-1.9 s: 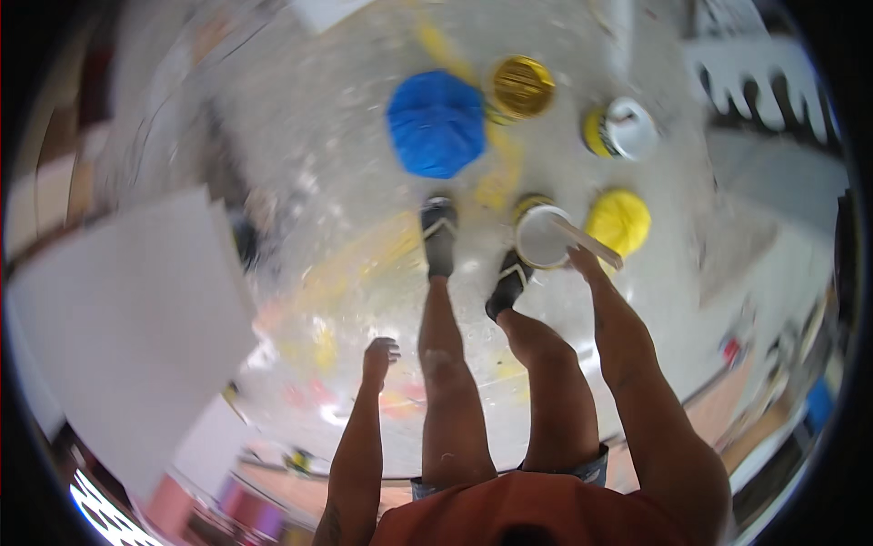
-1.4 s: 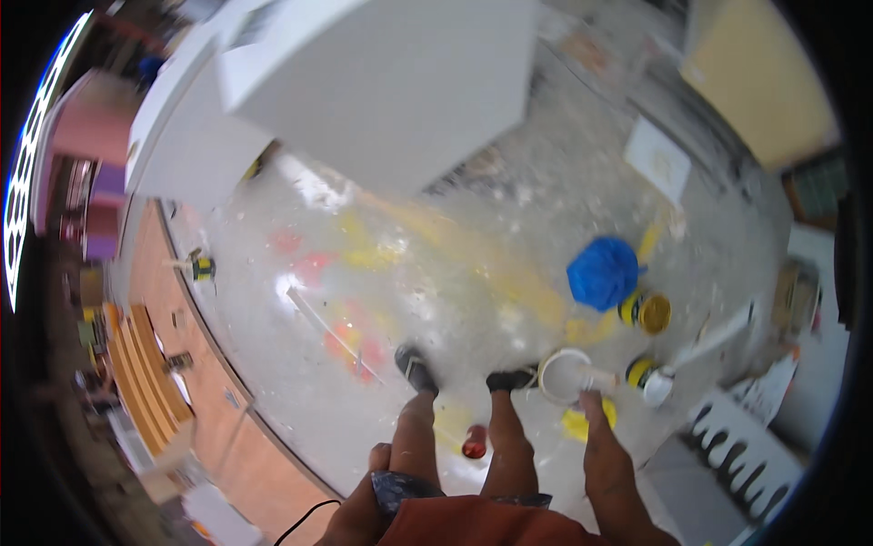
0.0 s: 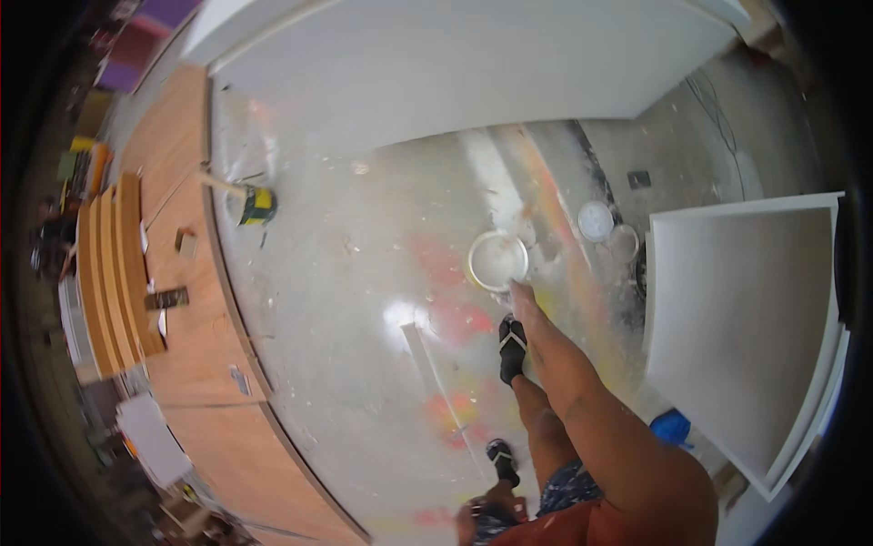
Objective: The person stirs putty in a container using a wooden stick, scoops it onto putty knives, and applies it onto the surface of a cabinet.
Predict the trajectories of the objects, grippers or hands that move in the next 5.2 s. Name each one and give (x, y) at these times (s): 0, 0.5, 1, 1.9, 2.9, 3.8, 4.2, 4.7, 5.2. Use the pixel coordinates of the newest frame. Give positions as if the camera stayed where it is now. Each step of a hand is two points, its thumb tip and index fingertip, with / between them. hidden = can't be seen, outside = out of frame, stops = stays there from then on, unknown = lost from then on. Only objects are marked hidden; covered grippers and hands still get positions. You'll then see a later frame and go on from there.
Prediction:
open yellow-labelled can of white putty: (498, 261) (444, 207) stops
wooden stirring stick: (525, 266) (399, 191) stops
wide metal putty knife: hidden hidden hidden (815, 370) (790, 247) (794, 427) (807, 387) (557, 222) (534, 190)
wide metal putty knife: hidden hidden hidden hidden hidden hidden hidden (694, 247) (557, 202)
left hand: (474, 505)/(479, 503) (462, 448)/(479, 443) (350, 313)/(365, 307) (723, 298)/(720, 298) (770, 222)/(755, 195) (768, 348)/(755, 337) (783, 295)/(783, 287) (528, 193)/(545, 193) (520, 176)/(524, 177)
right hand: (508, 279)/(503, 282) (508, 287)/(512, 289) (818, 362)/(820, 344) (818, 375)/(817, 375) unknown

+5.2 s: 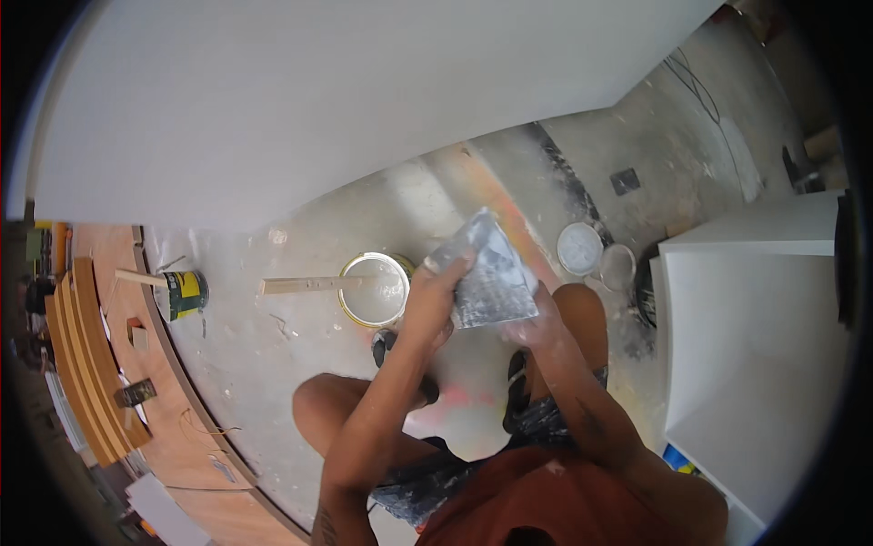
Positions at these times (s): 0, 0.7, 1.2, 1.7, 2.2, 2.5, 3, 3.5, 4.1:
wide metal putty knife: (484, 277) (508, 272) (545, 303) (501, 308) (493, 320) (499, 312) (508, 308) (502, 295) (464, 257)
wide metal putty knife: (525, 276) (574, 206) (574, 232) (571, 266) (531, 303) (545, 247) (556, 231) (515, 242) (488, 290)
left hand: (461, 257)/(469, 251) (492, 255)/(494, 242) (534, 285)/(532, 270) (484, 297)/(487, 280) (484, 302)/(490, 292) (488, 298)/(488, 286) (490, 292)/(492, 278) (467, 281)/(475, 268) (469, 293)/(464, 262)
right hand: (523, 260)/(496, 255) (575, 218)/(570, 203) (556, 301)/(561, 266) (553, 283)/(561, 247) (518, 300)/(525, 276) (545, 268)/(541, 247) (573, 233)/(555, 228) (524, 297)/(516, 265) (495, 324)/(502, 264)

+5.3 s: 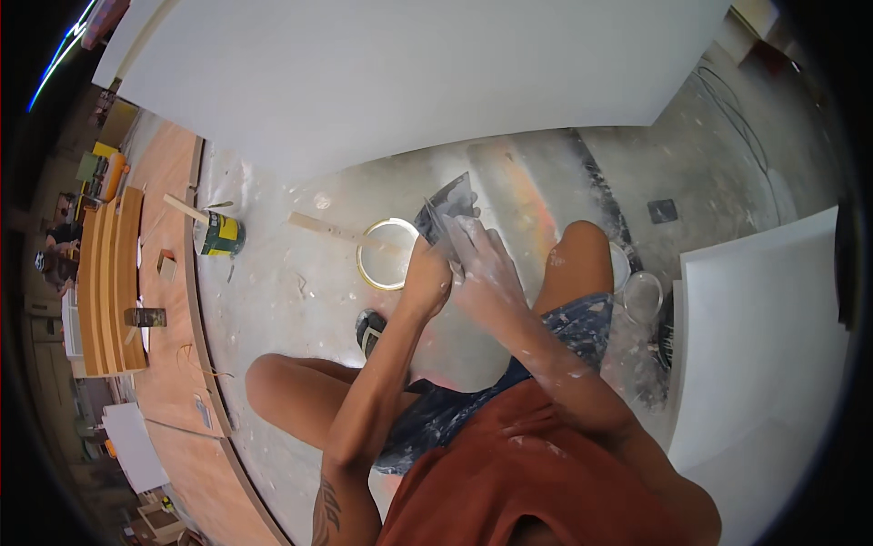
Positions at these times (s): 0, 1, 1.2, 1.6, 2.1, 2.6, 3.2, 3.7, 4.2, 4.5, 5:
wide metal putty knife: (449, 205) (502, 225) (489, 227) (495, 233) (491, 237) (490, 249) (482, 232) (482, 229) (471, 240) (472, 263) (479, 236)
wide metal putty knife: (442, 235) (490, 249) (499, 244) (485, 251) (481, 260) (521, 220) (503, 246) (488, 255) (478, 237) (484, 246) (496, 253)
left hand: (458, 230)/(467, 209) (503, 228)/(511, 205) (502, 238)/(507, 216) (494, 247)/(503, 224) (491, 252)/(497, 224) (488, 258)/(489, 232) (478, 245)/(476, 228) (487, 255)/(487, 220) (482, 247)/(484, 222) (478, 250)/(484, 231) (480, 252)/(484, 234)
right hand: (460, 265)/(455, 218) (508, 281)/(500, 238) (503, 263)/(503, 227) (503, 268)/(497, 239) (497, 285)/(493, 256) (518, 239)/(524, 235) (518, 272)/(505, 242) (513, 280)/(499, 248) (491, 265)/(486, 234) (496, 264)/(485, 241) (495, 262)/(491, 240)

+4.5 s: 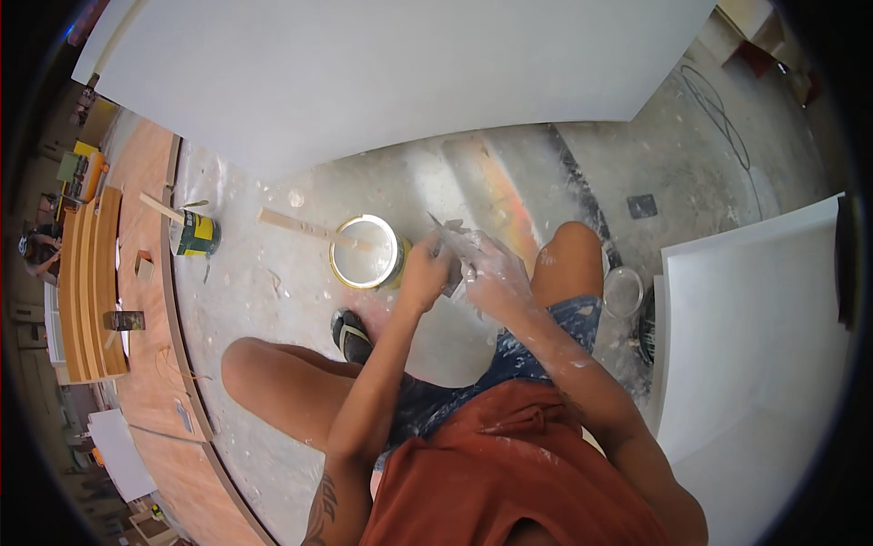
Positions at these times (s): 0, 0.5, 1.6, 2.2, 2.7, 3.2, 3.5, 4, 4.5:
wide metal putty knife: (445, 259) (451, 231) (471, 265) (499, 260) (460, 255) (480, 287) (475, 285) (466, 277) (475, 288)
wide metal putty knife: (457, 242) (469, 249) (496, 243) (535, 229) (572, 217) (505, 226) (498, 229) (475, 228) (490, 242)
left hand: (451, 245)/(457, 226) (453, 248)/(457, 229) (470, 268)/(475, 248) (493, 219)/(480, 226) (488, 235)/(484, 261) (489, 236)/(497, 241) (477, 236)/(485, 241) (456, 237)/(463, 238) (472, 245)/(477, 249)
right hand: (469, 259)/(458, 236) (469, 258)/(464, 235) (496, 246)/(501, 239) (528, 234)/(507, 240) (567, 240)/(571, 234) (527, 264)/(537, 247) (549, 248)/(551, 234) (546, 250)/(552, 252) (547, 252)/(557, 258)

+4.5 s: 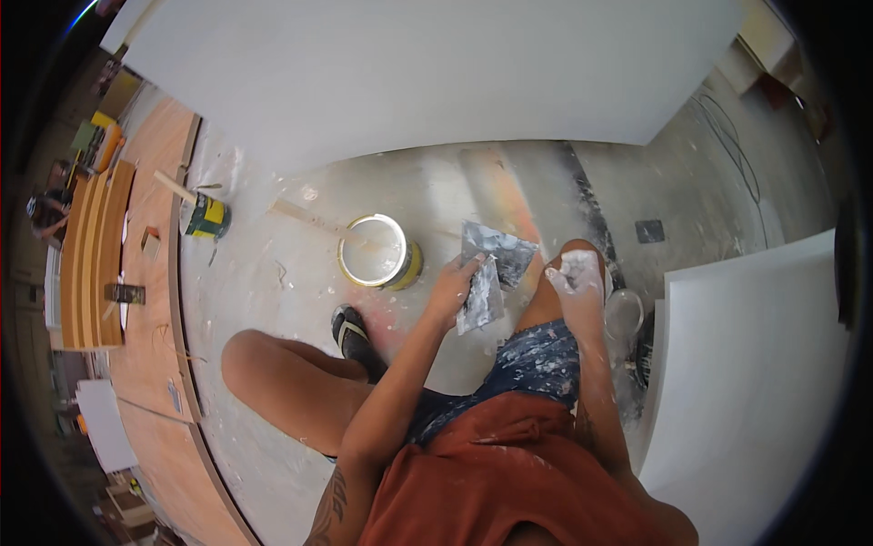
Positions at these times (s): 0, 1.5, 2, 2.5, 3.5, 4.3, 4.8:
wide metal putty knife: (480, 296) (503, 264) (486, 255) (493, 249) (473, 265) (483, 255) (474, 254)
wide metal putty knife: (499, 253) hidden (566, 250) (622, 245) (549, 218) (540, 241) (524, 239)
left hand: (481, 254)/(485, 258) (490, 247)/(495, 243) (477, 246)/(484, 240) (487, 240)/(488, 230) (455, 248)/(462, 242) (472, 247)/(477, 240) (465, 243)/(468, 235)
right hand: (553, 267)/(562, 274) (535, 292)/(535, 272) (580, 276)/(566, 275) (599, 260)/(602, 275) (572, 253)/(569, 238) (538, 273)/(534, 291) (533, 284)/(523, 291)

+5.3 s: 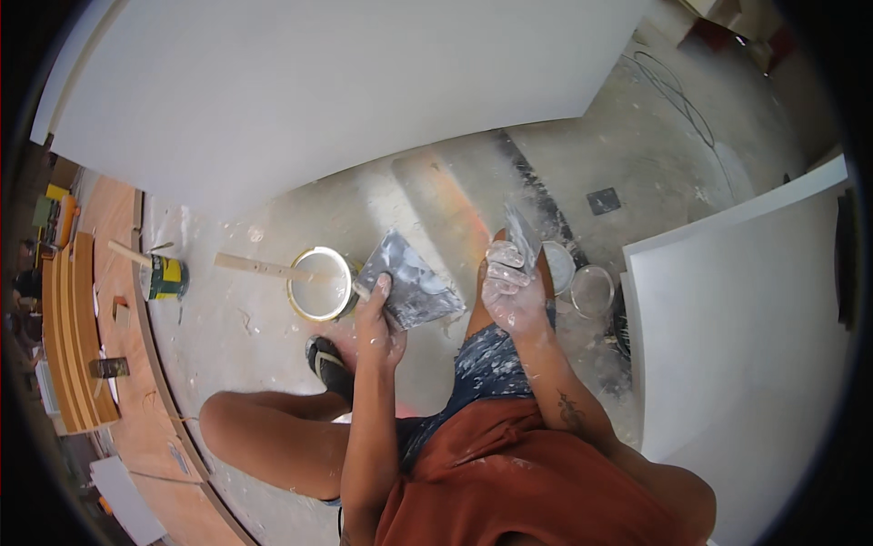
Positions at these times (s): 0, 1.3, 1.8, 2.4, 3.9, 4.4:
wooden stirring stick: (262, 268) (262, 268) (262, 268) (265, 250) (253, 245) (253, 245)
wide metal putty knife: (406, 283) (454, 325) (238, 346) (274, 289) (269, 322) (297, 303)
wide metal putty knife: (521, 236) (476, 248) (396, 258) (398, 281) (306, 267) (306, 309)
left hand: (388, 278)/(392, 262) (423, 313)/(434, 308) (210, 306)/(233, 309) (255, 243)/(260, 241) (249, 320)/(260, 315) (283, 296)/(297, 285)
right hand: (518, 244)/(516, 253) (484, 246)/(480, 248) (411, 253)/(404, 248) (403, 280)/(407, 270) (317, 270)/(304, 265) (329, 329)/(305, 324)

